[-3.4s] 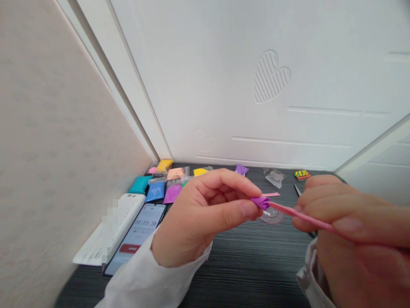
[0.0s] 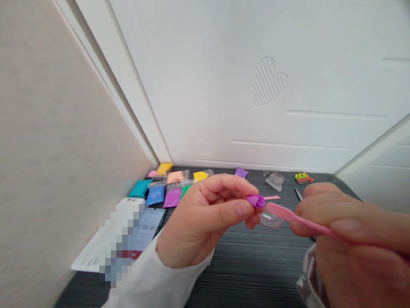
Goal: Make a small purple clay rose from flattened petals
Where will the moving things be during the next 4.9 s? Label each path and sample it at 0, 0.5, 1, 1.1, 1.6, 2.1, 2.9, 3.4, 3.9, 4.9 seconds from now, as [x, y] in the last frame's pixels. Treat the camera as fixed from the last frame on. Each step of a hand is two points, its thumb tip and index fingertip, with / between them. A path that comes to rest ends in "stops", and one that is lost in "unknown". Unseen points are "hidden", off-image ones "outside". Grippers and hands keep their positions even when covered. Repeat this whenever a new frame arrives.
small purple clay rose: [256, 202] [257, 203] [256, 204] [257, 204] [258, 207] [247, 192] [249, 194] [250, 198] [249, 197] [251, 190]
left hand: [254, 207]/[257, 199] [255, 209]/[257, 198] [253, 209]/[256, 200] [255, 211]/[257, 199] [255, 211]/[254, 200] [248, 197]/[247, 188] [245, 197]/[249, 186] [245, 202]/[251, 191] [244, 201]/[247, 191] [250, 196]/[249, 186]

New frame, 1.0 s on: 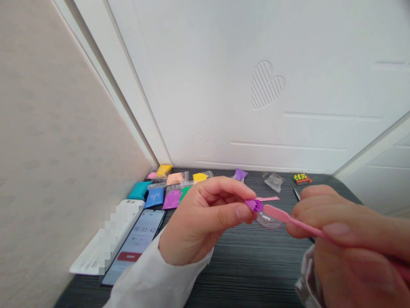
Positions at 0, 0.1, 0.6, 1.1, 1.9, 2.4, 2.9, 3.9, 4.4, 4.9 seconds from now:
small purple clay rose: [255, 206] [256, 206] [257, 210] [246, 194] [248, 196] [249, 200] [248, 199] [250, 193] [249, 189] [247, 196]
left hand: [252, 212]/[255, 202] [254, 213]/[256, 202] [254, 214]/[253, 202] [247, 200]/[246, 190] [245, 199]/[248, 188] [244, 204]/[250, 194] [243, 203]/[246, 194] [249, 199]/[248, 189] [246, 195]/[245, 185] [246, 203]/[244, 191]

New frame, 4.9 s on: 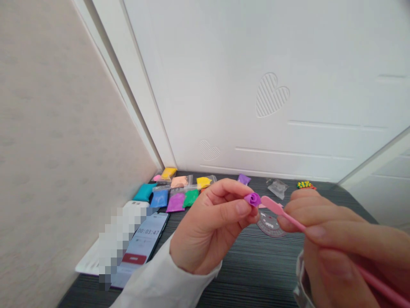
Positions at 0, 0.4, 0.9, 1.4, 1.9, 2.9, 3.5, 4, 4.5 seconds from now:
small purple clay rose: [253, 200] [253, 200] [255, 204] [251, 202] [236, 206] hidden outside hidden [262, 177]
long pink sculpting spatula: [307, 232] [305, 231] [307, 236] [300, 232] hidden hidden hidden hidden [384, 239]
left hand: [251, 206]/[250, 195] [250, 203]/[250, 196] [252, 208]/[252, 199] [248, 203]/[251, 196] [232, 210]/[235, 206] unknown
right hand: [333, 265]/[313, 246] [326, 262]/[307, 248] [316, 261]/[305, 254] [325, 259]/[306, 243] unknown

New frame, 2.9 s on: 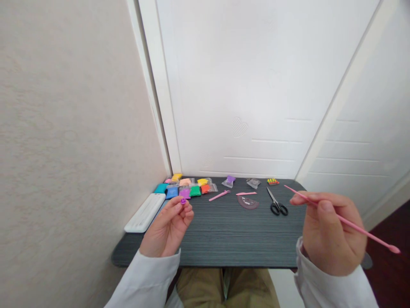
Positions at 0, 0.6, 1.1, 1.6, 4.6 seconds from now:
small purple clay rose: [183, 202] [199, 175] [224, 152] stops
long pink sculpting spatula: [333, 215] [291, 179] [253, 151] [247, 159] hidden
left hand: [184, 207]/[182, 199] [198, 177]/[199, 173] [222, 154]/[223, 151] stops
right hand: [324, 206]/[314, 199] [291, 176]/[280, 172] [256, 153]/[252, 150] [243, 159]/[243, 167] unknown

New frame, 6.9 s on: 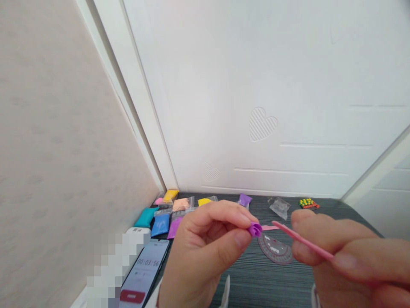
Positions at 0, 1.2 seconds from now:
small purple clay rose: [255, 230] [260, 237]
long pink sculpting spatula: [329, 257] [328, 270]
left hand: [248, 233]/[249, 226] [259, 244]/[258, 233]

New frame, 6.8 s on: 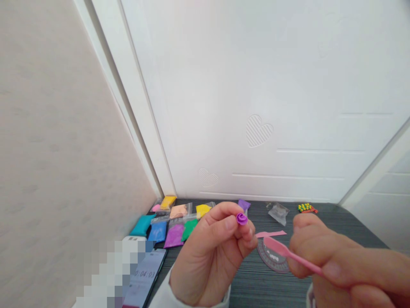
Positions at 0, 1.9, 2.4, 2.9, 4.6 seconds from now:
small purple clay rose: [242, 219] [253, 238] [250, 243] [217, 217] [243, 224]
long pink sculpting spatula: [320, 271] [324, 277] hidden hidden [300, 257]
left hand: [237, 219]/[240, 214] [252, 241]/[251, 230] [243, 236]/[246, 234] [210, 217]/[212, 212] [238, 227]/[238, 218]

